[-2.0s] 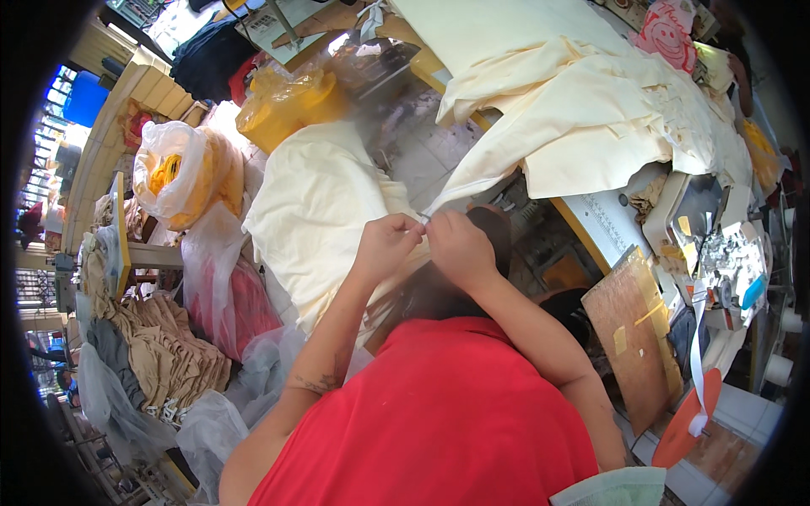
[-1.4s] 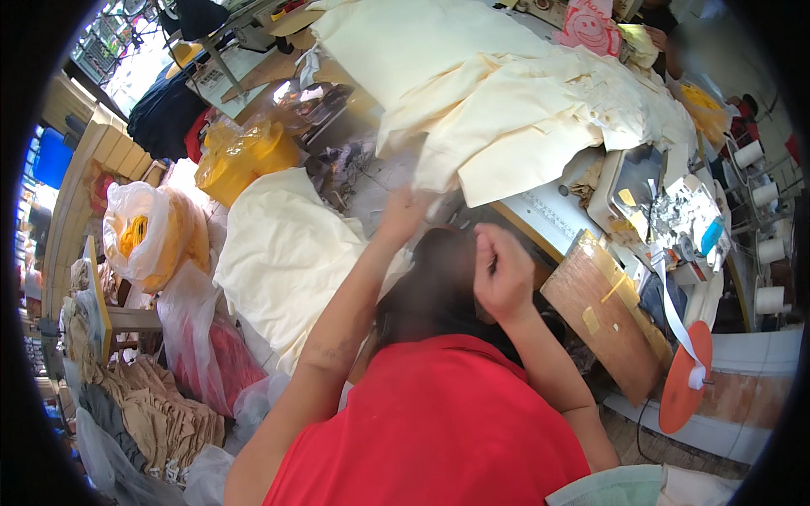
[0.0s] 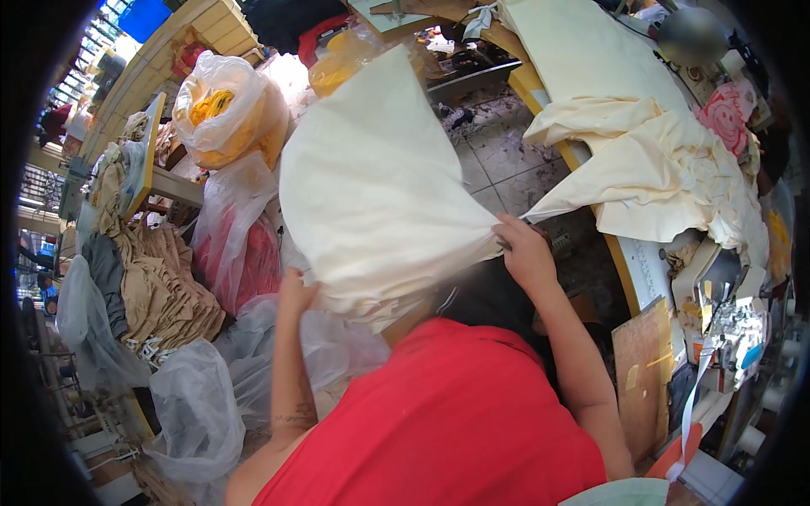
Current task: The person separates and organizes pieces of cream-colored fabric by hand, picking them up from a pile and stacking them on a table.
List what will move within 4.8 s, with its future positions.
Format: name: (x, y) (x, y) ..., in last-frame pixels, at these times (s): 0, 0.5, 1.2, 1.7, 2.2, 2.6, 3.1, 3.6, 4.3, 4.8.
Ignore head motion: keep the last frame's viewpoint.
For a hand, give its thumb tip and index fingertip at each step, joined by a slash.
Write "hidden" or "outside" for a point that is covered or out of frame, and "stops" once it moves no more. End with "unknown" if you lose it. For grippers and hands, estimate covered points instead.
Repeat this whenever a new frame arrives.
cream fabric piece: (373, 190) (403, 196) (412, 186) (455, 181) (455, 181) (455, 181) hidden hidden hidden hidden
cream fabric piece: (626, 171) (623, 172) (626, 171) (635, 174) (444, 253) (333, 109) (390, 187) (390, 190) (384, 196) (382, 195)
small black thread snips: (504, 243) (536, 251) hidden hidden (673, 261) (598, 71) (555, 201) (527, 260) hidden hidden
left hand: (312, 276)/(301, 268) (508, 219)/(503, 214) (498, 230)/(492, 222) (528, 190)/(530, 203) (169, 241)/(155, 218) (121, 182)/(140, 159) (352, 248)/(335, 241) (497, 228)/(494, 232) (493, 244)/(489, 243) (488, 242)/(481, 241)
right hand: (508, 238)/(499, 224) (528, 253)/(537, 249) (529, 255)/(537, 259) (624, 270)/(631, 252) (639, 238)/(627, 215) (550, 61)/(529, 41) (505, 251)/(493, 231) (518, 260)/(528, 254) (504, 247)/(511, 250) (504, 254)/(507, 253)

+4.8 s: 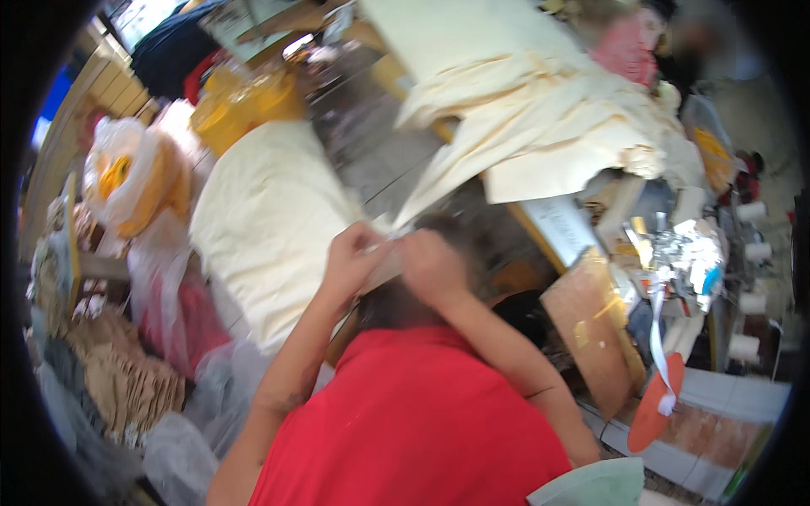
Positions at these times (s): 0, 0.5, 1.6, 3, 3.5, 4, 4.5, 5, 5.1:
cream fabric piece: (272, 228) (277, 217) (252, 178) (252, 178) (252, 178) (252, 178) hidden hidden hidden
cream fabric piece: (513, 133) (513, 133) (269, 289) (234, 244) (262, 146) (209, 204) (273, 235) (258, 246) (258, 246)
small black thread snips: hidden (430, 247) (517, 187) hidden outside (409, 170) (413, 254) (452, 261) (447, 264)
left hand: (387, 244)/(380, 246) (398, 239)/(385, 222) (135, 281)/(137, 261) (47, 238)/(49, 204) (80, 165)/(89, 158) (123, 313)/(115, 305) (270, 292)/(252, 286) (418, 235)/(419, 247) (409, 246)/(410, 252)
right hand: (404, 253)/(407, 251) (426, 251)/(436, 252) (489, 190)/(483, 167) (363, 256)/(347, 209) (387, 3)/(395, 6) (377, 168)/(369, 161) (407, 261)/(403, 243) (448, 271)/(449, 251) (442, 274)/(443, 253)

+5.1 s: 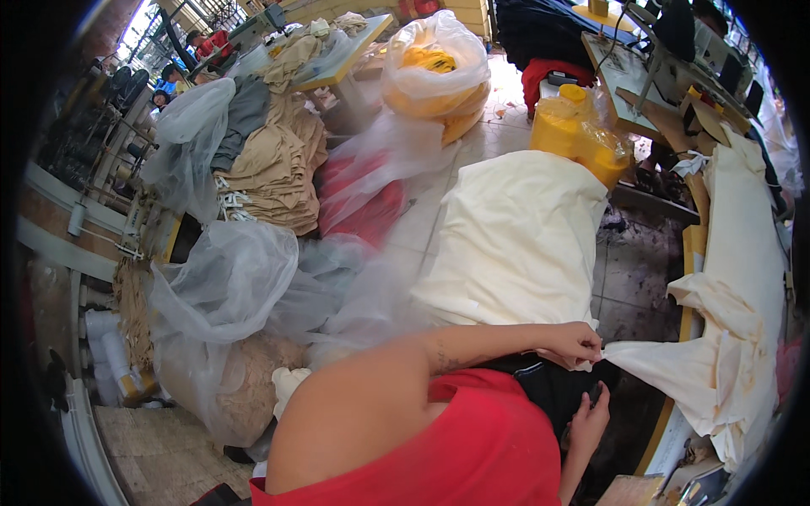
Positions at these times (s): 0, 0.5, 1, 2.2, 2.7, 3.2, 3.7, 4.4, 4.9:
cream fabric piece: (519, 243) (534, 249) (539, 252) (450, 259) (450, 259) hidden hidden hidden hidden
cream fabric piece: (690, 369) (684, 367) (684, 367) (613, 218) (547, 174) (511, 241) (527, 247) (537, 248) (526, 250)
small black thread snips: (595, 393) (592, 367) (588, 357) (796, 279) (675, 308) (589, 349) (616, 369) (692, 386) (738, 393)
left hand: (596, 359)/(590, 363) (580, 347)/(574, 348) (581, 350)/(576, 348) (503, 63)/(511, 64) (396, 169)/(411, 156) (591, 304)/(591, 298) (621, 328)/(612, 333) (614, 345)/(606, 341) (666, 324)/(666, 329)
right hand: (586, 396)/(600, 385) (587, 369)/(590, 376) (584, 363)/(586, 370) (787, 267)/(785, 251) (667, 290)/(668, 274) (590, 351)/(589, 340) (611, 370)/(615, 366) (620, 371)/(620, 381) (735, 402)/(744, 389)

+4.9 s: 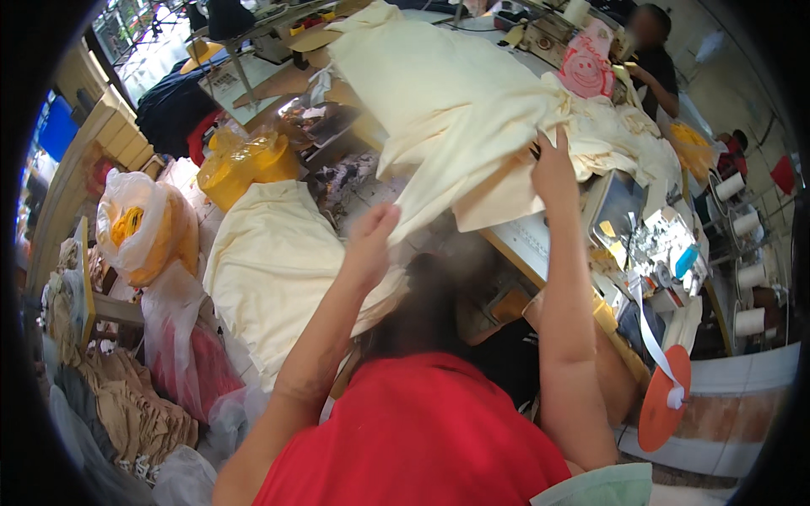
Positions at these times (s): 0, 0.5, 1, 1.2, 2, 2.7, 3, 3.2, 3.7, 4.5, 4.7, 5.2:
cream fabric piece: (475, 152) (241, 273) (158, 280) (240, 286) (256, 296) (275, 279) (277, 277) (277, 277) (277, 277) (277, 277) hidden hidden
cream fabric piece: hidden hidden hidden (470, 179) (493, 191) (489, 184) (489, 184) (503, 178) (272, 336) (196, 288) (266, 271) (291, 274)
small black thread snips: (535, 149) (576, 128) (421, 169) (391, 267) (434, 285) (391, 272) (468, 282) (550, 224) (518, 244) (423, 170) (405, 257) (438, 278)
left hand: (389, 209)/(399, 209) (91, 329)/(98, 300) (102, 341)/(105, 332) (226, 360)/(225, 364) (393, 265)/(395, 271) (381, 277)/(383, 282) (405, 254)/(397, 235) (437, 224)/(439, 220) (117, 376)/(119, 349) (111, 372)/(117, 363) (222, 368)/(227, 361) (368, 483)/(384, 461)
right hand: (541, 157)/(537, 141) (529, 117)/(513, 111) (373, 169)/(353, 158) (387, 265)/(366, 258) (421, 291)/(421, 287) (393, 280)/(400, 280) (453, 270)/(464, 269) (535, 217)/(538, 209) (495, 244)/(482, 216) (380, 180)/(366, 165) (396, 260)/(380, 253) (430, 279)/(421, 268)

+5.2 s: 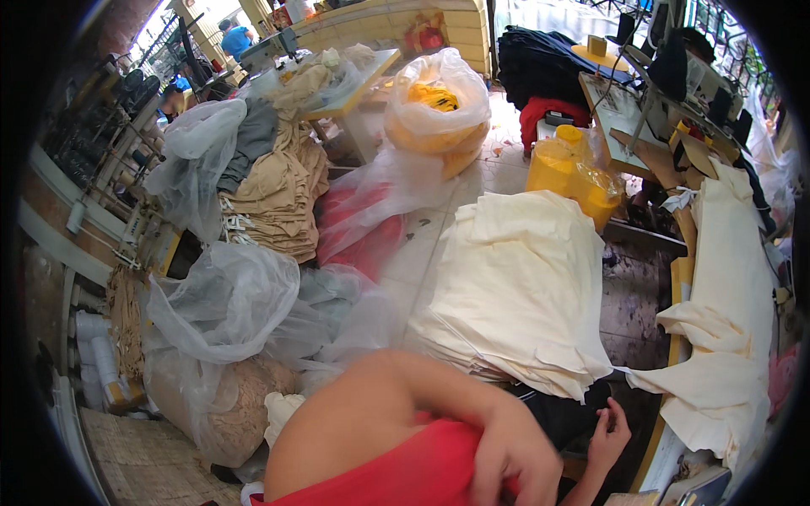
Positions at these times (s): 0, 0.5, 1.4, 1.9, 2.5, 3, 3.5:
small black thread snips: (610, 419) (594, 412) (609, 375) (621, 404) (633, 444) (608, 475) (601, 490)
left hand: outside/(505, 502) outside outside (452, 480)/(479, 495) outside outside outside
right hand: (606, 414)/(611, 401) (589, 409)/(593, 405) (612, 367)/(604, 377) (619, 362)/(611, 371) (628, 440)/(616, 444) (606, 474)/(598, 474) (601, 487)/(593, 486)

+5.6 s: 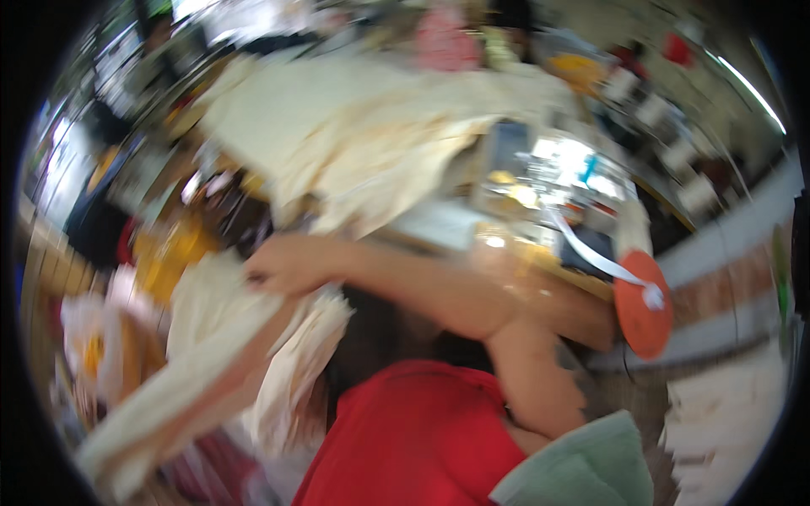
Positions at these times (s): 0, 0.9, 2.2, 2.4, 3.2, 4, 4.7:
cream fabric piece: (190, 379) (197, 388) (200, 320) (151, 291) (235, 344) (230, 333) (211, 328)
cream fabric piece: hidden hidden (301, 198) (290, 190) (319, 225) (319, 225) (317, 213)
small black thread snips: hidden (284, 279) (214, 130) (200, 113) (370, 295) (337, 301) (396, 138)
right hand: (252, 295)/(266, 283) (291, 307)/(273, 280) (207, 145)/(214, 146) (194, 107)/(197, 110) (360, 301)/(368, 291) (339, 309)/(348, 307) (394, 144)/(389, 133)

